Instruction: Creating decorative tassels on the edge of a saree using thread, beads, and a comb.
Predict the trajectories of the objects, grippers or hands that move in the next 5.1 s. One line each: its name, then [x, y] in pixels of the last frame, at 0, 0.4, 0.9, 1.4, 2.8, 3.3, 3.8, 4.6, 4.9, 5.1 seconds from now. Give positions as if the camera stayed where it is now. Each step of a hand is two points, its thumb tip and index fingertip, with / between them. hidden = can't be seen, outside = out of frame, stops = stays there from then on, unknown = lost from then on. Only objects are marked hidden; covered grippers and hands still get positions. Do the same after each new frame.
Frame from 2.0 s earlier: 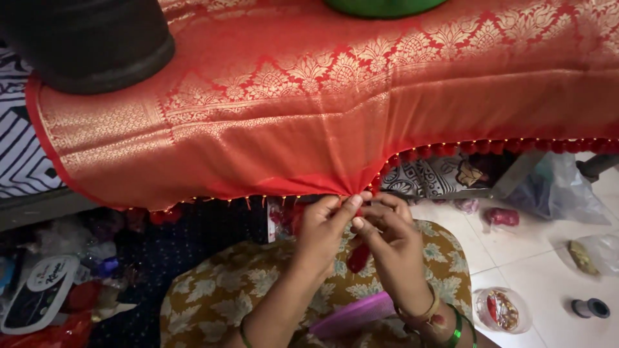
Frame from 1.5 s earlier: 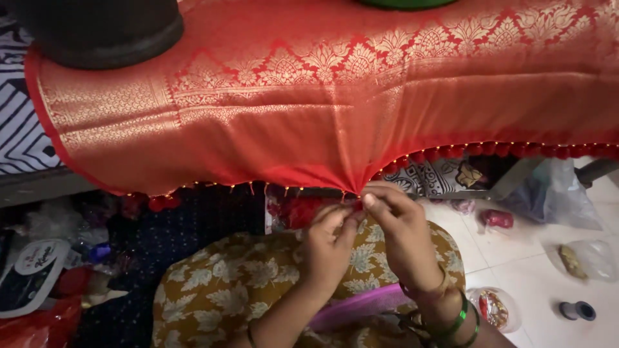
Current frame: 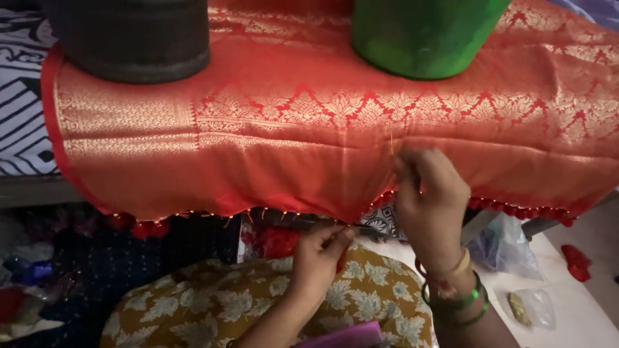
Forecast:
red thread bundle: [342, 259] [351, 254] [334, 248] [330, 273] [348, 241] [346, 242] hidden hidden hidden [311, 267]
red and gold saree: [334, 137] [325, 132] [318, 132] [314, 130] [320, 133] [318, 130] [323, 133] [316, 135] [326, 132] [322, 130]
left hand: [350, 233]/[352, 233] [350, 235]/[359, 238] [330, 226]/[341, 230] [333, 237]/[340, 233] [342, 228]/[352, 232] [342, 227]/[351, 232] [335, 238]/[339, 239] [304, 238]/[307, 234] [324, 237]/[324, 236] [321, 238]/[324, 234]
right hand: [402, 163]/[402, 159] [361, 280]/[358, 273] [463, 273]/[457, 268] [341, 283]/[328, 246] unknown

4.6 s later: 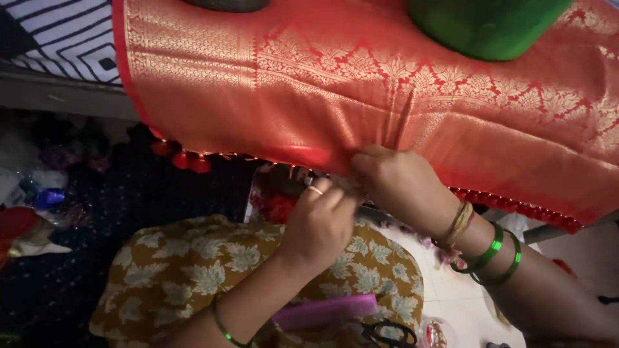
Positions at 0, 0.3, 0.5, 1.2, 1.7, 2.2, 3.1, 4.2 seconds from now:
red thread bundle: hidden hidden [344, 233] [340, 233] [338, 232] [348, 229] [366, 223] hidden
red and gold saree: [377, 102] [381, 103] [376, 101] [390, 112] [378, 101] [389, 111] [375, 105] [375, 105]
left hand: [347, 203]/[352, 199] [361, 206]/[360, 206] [358, 207]/[360, 204] [359, 212]/[364, 205] [358, 210]/[359, 204] [360, 210]/[362, 205] [371, 202]/[367, 207] [379, 221]/[382, 218]
right hand: [360, 183]/[364, 172] [380, 197]/[377, 185] [380, 216]/[378, 204] [368, 197]/[361, 183] [392, 229]/[380, 217] [369, 199]/[356, 185] [385, 205]/[380, 209] [405, 215]/[400, 204]

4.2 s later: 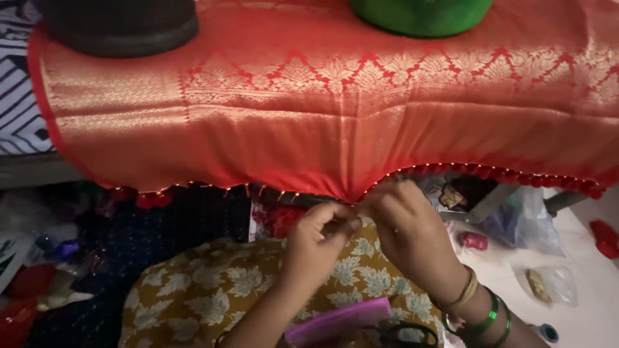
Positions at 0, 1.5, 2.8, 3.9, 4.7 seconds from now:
red thread bundle: hidden [361, 213] [343, 230] [354, 229] [344, 196]
red and gold saree: [334, 106] [336, 107] [326, 107] [337, 110] [340, 134]
left hand: [357, 225]/[358, 222] [348, 213]/[364, 190] [352, 212]/[354, 210] [346, 206]/[342, 208] [338, 210]/[335, 208]
right hand: [376, 218]/[367, 208] [376, 219]/[371, 213] [370, 208]/[366, 191] [386, 210]/[389, 209] [389, 285]/[381, 277]

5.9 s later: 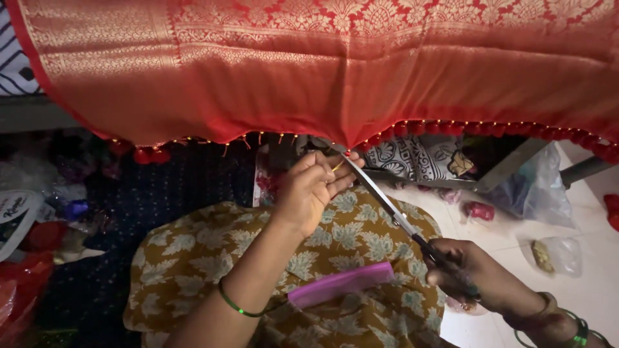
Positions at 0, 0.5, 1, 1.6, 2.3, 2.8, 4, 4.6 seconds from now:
black-handled scissors: [411, 232] [460, 229] [420, 199] [422, 235] [344, 267] [396, 281] stops
red thread bundle: [346, 158] [341, 170] [340, 189] [305, 213] [277, 259] hidden [377, 212] hidden
red and gold saree: [329, 58] [330, 65] [339, 64] [332, 70] [332, 70] [331, 92] stops
left hand: [327, 172]/[325, 172] [349, 157]/[352, 160] [342, 179]/[347, 183] [305, 211]/[312, 214] [262, 266]/[273, 267] [337, 173]/[332, 155] [347, 178]/[348, 178] [361, 205]/[359, 202]
right hand: [428, 277]/[440, 277] [462, 273]/[476, 250] [428, 246]/[438, 211] [431, 272]/[430, 249] [303, 238]/[285, 229] [391, 178]/[390, 174] [390, 209]/[387, 195] [387, 197]/[373, 183]

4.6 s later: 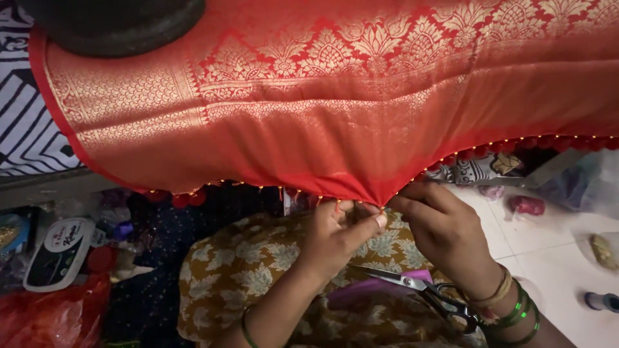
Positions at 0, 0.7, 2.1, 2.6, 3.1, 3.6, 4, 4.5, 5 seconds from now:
red thread bundle: hidden hidden [400, 214] [379, 244] [407, 220] [435, 189] [461, 170] [405, 255] [375, 215]
red and gold saree: [348, 97] [346, 101] [356, 97] [358, 93] [364, 92] [359, 94] [353, 92] [350, 94] [348, 82]
left hand: [380, 220]/[378, 217] [377, 224]/[377, 222] [383, 225]/[381, 222] [395, 222]/[404, 218] [400, 204]/[412, 211] [402, 209]/[412, 219] [384, 208]/[395, 211] [376, 217]/[382, 207] [368, 216]/[377, 212]
right hand: [410, 212]/[393, 198] [402, 210]/[387, 197] [426, 218]/[420, 219] [434, 210]/[431, 205] [431, 199]/[438, 202] [538, 133]/[557, 134] outside/[600, 129] [476, 271]/[458, 267] [383, 197]/[374, 200]

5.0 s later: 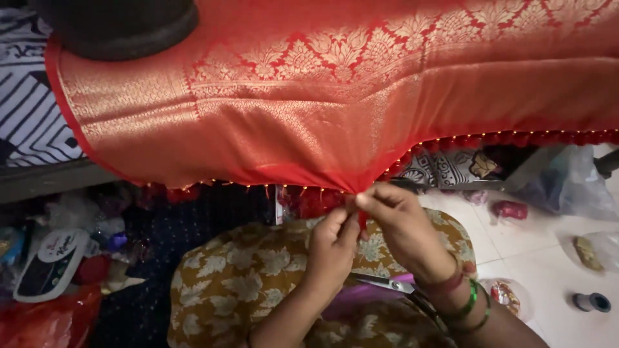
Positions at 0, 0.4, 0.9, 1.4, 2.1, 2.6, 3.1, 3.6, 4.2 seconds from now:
pink plastic comb: [366, 295] [366, 295] [366, 295] [376, 280] [417, 204] [415, 220] [502, 223] [463, 187] [416, 249]
black-handled scissors: [401, 287] [401, 287] [388, 284] [433, 329] stops
red thread bundle: [363, 215] [361, 214] [358, 214] [348, 214] [360, 225] [354, 223] [360, 222] [355, 225] [345, 228]
red and gold saree: [334, 95] [335, 98] [337, 127] [326, 116] [331, 87] [334, 88] [344, 87] [335, 82] [324, 87]
left hand: [357, 217]/[365, 214] [365, 199]/[366, 199] [358, 191]/[369, 194] [349, 181]/[360, 185] [356, 193]/[365, 197] [355, 192]/[364, 197] [367, 206]/[376, 205] [357, 195]/[369, 197] [351, 195]/[358, 200]
right hand: [369, 198]/[361, 202] [370, 213]/[360, 214] [381, 276]/[374, 269] [390, 281]/[381, 268] [425, 208]/[391, 195] [437, 225]/[401, 206] [461, 212]/[466, 211] [452, 200]/[457, 182] [397, 266]/[381, 252]

